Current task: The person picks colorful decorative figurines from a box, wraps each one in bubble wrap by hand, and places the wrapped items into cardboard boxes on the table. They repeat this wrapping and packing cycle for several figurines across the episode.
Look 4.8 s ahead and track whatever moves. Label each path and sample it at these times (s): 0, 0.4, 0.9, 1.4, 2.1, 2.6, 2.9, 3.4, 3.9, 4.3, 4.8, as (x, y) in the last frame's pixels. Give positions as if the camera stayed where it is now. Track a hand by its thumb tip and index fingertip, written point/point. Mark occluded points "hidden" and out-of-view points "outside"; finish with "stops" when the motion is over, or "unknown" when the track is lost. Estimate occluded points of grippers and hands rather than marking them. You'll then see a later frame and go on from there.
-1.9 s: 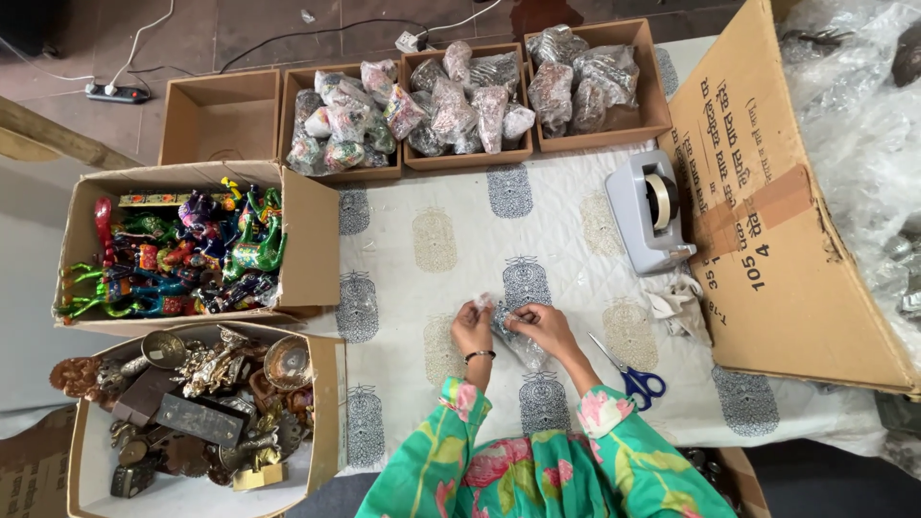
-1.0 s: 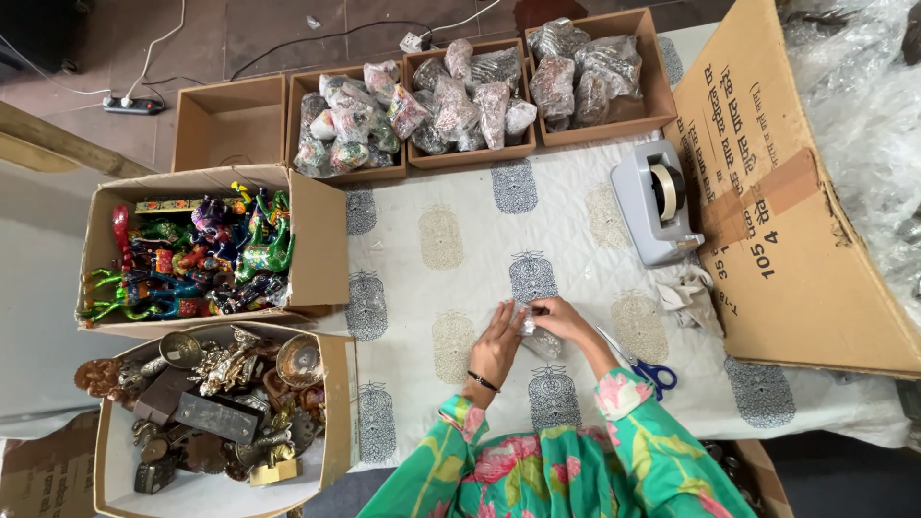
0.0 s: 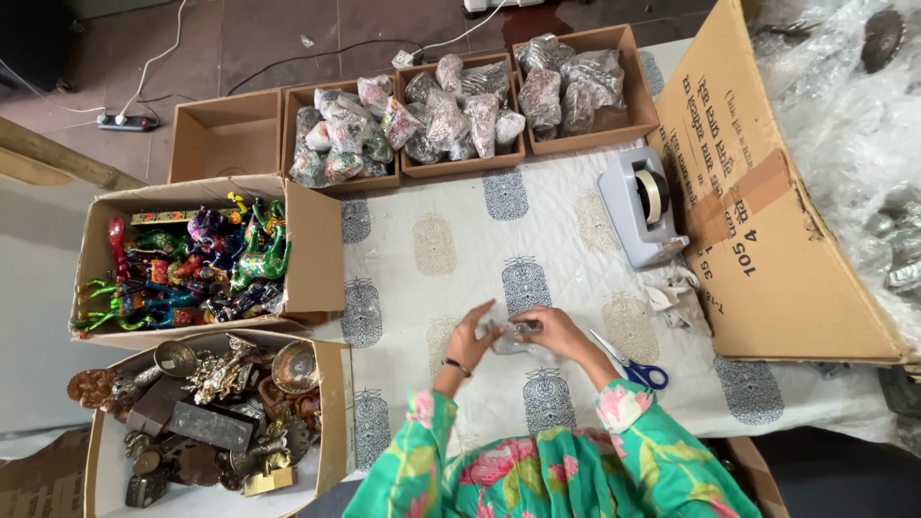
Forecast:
small bubble-wrapped figurine: (509, 338) (521, 338) (519, 335) (519, 336) (531, 335) (534, 337) (529, 333) (531, 335) (528, 330) (504, 322) (500, 320)
left hand: (501, 325)/(489, 296) (524, 362)/(521, 346) (516, 339)/(519, 333) (524, 334)/(519, 333) (511, 345)/(528, 319) (536, 353)/(532, 322) (523, 335)/(523, 313) (536, 354)/(525, 320) (514, 347)/(525, 322) (506, 330)/(494, 306) (484, 316)/(483, 305)
right hand: (517, 340)/(511, 319) (519, 342)/(509, 327) (529, 331)/(528, 313) (530, 337)/(530, 317) (537, 336)/(530, 316) (538, 333)/(527, 319) (533, 331)/(527, 318) (531, 326)/(527, 317) (530, 329)/(530, 313) (566, 334)/(579, 323) (589, 369)/(612, 338)

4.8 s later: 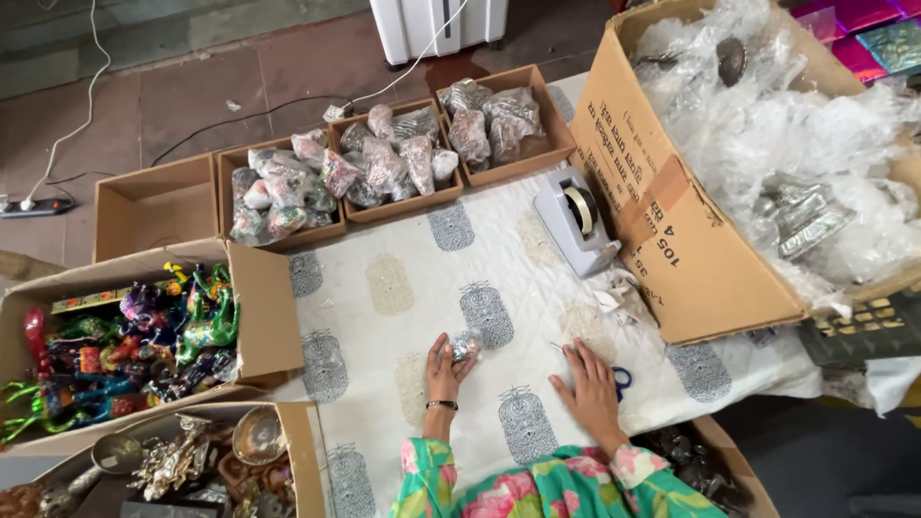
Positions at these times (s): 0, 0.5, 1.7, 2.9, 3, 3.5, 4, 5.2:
small bubble-wrapped figurine: (463, 347) (462, 341) (452, 354) (445, 381) (439, 373) (446, 369) (459, 373) (449, 380)
left hand: (447, 345)/(445, 334) (446, 343)/(444, 332) (438, 350)/(436, 338) (432, 367)/(432, 367) (430, 367)/(430, 360) (443, 366)/(449, 351) (456, 370)/(458, 357) (442, 369)/(439, 357)
right hand: (552, 377)/(568, 344) (548, 376)/(565, 346) (544, 381)/(560, 351) (445, 396)/(442, 374) (441, 384)/(443, 364) (458, 373)/(457, 368) (463, 372)/(468, 354) (590, 245)/(596, 244)

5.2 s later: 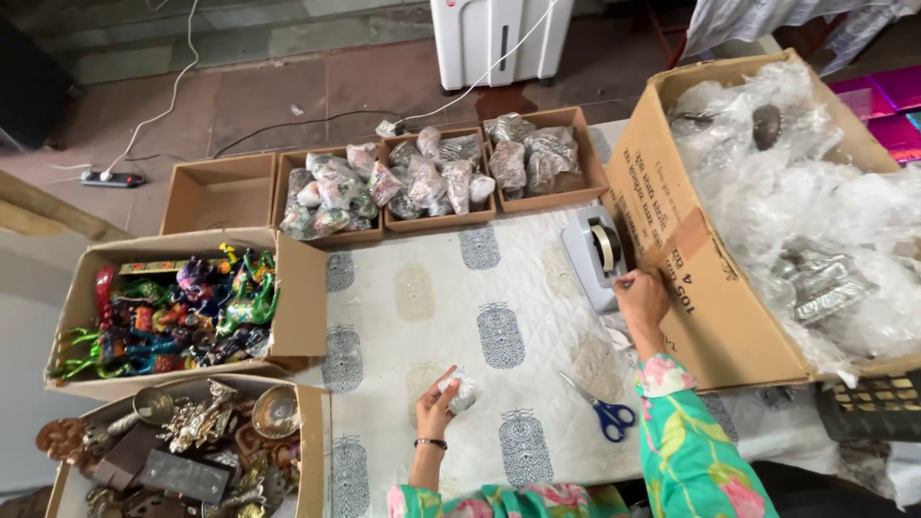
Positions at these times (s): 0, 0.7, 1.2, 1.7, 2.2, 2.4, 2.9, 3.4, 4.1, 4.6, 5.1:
small bubble-wrapped figurine: (460, 393) (475, 384) (464, 376) (469, 378) (469, 370) (463, 368) (461, 366) (456, 366) (469, 374) (486, 382) hidden
left hand: (455, 381)/(454, 369) (470, 370)/(470, 359) (456, 367)/(460, 358) (462, 368)/(466, 359) (462, 361)/(466, 354) (457, 354)/(460, 345) (460, 353)/(465, 346) (464, 353)/(466, 348) (469, 355)/(472, 355) (483, 363)/(471, 335) (476, 356)/(469, 347)
right hand: (615, 281)/(622, 281) (622, 285)/(636, 274) (623, 293)/(636, 294) (628, 311)/(641, 311) (633, 309)/(644, 313) (638, 329)/(648, 326) (473, 355)/(481, 347) (465, 356)/(470, 346) (468, 372)/(484, 352) (486, 376)/(483, 358) (507, 347)/(503, 349)

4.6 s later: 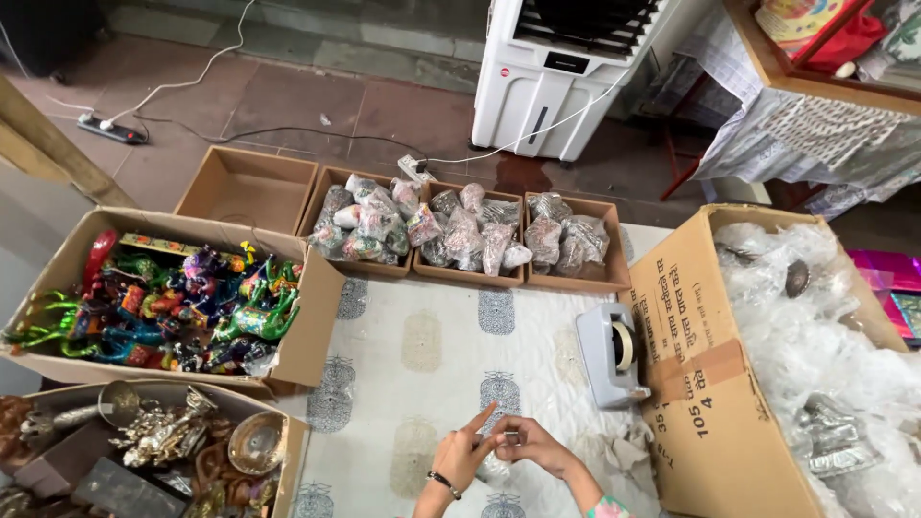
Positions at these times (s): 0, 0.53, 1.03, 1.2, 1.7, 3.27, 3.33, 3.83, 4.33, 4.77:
small bubble-wrapped figurine: (498, 458) hidden hidden hidden hidden (354, 222) (354, 221) (358, 214) (385, 208) (385, 208)
left hand: (504, 437)/(495, 402) (484, 421)/(476, 408) (493, 428)/(488, 402) (468, 414)/(464, 400) (495, 418)/(485, 406) (352, 230)/(330, 221) (354, 231)/(336, 219) (355, 223)/(342, 210) (438, 324)/(430, 311) (465, 451)/(466, 410)
right hand: (502, 451)/(499, 430) (513, 418)/(507, 418) (452, 414)/(459, 401) (444, 428)/(447, 414) (452, 442)/(455, 439) unknown

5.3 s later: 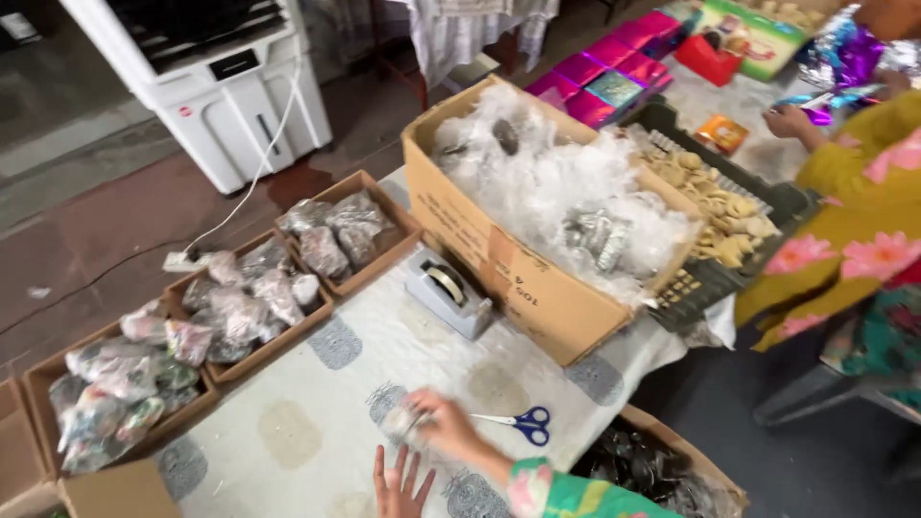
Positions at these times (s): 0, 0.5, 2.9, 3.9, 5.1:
purple painted elephant figurine: hidden hidden outside (359, 459) (366, 449)
crumpled white cloth: (401, 422) (397, 459) (416, 454) (353, 452) (384, 436)
right hand: (425, 428)/(409, 408) (409, 456)/(393, 444) (425, 448)/(411, 431) (363, 447)/(344, 441) (372, 445)/(373, 426)

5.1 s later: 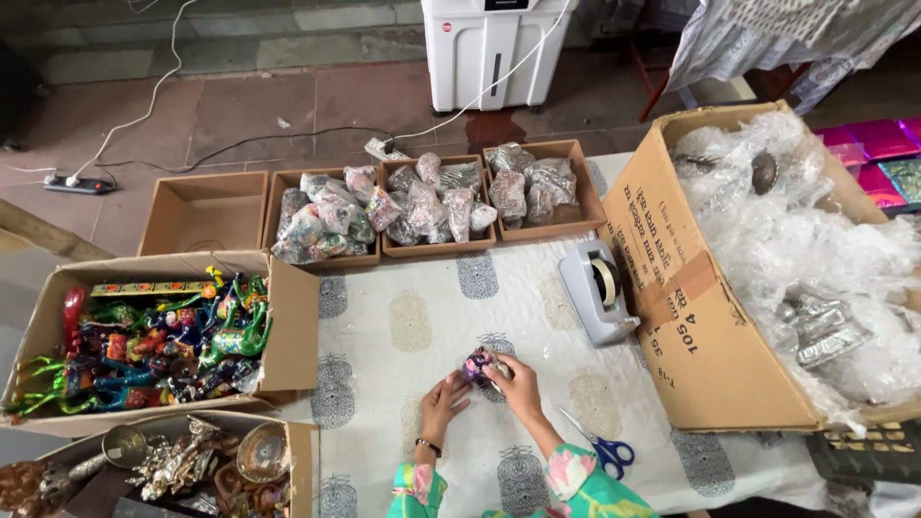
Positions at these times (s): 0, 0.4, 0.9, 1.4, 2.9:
purple painted elephant figurine: (476, 368) (488, 381) (486, 364) (487, 384) (365, 314)
crumpled white cloth: (498, 368) (525, 361) (496, 371) (513, 379) (509, 396)
left hand: (450, 376)/(459, 372) (471, 386)/(469, 377) (456, 381)/(468, 380) (468, 383)/(468, 383) (312, 344)/(370, 280)
right hand: (484, 368)/(490, 355) (514, 364)/(522, 355) (492, 380)/(496, 352) (500, 376)/(506, 376) (507, 382)/(512, 386)

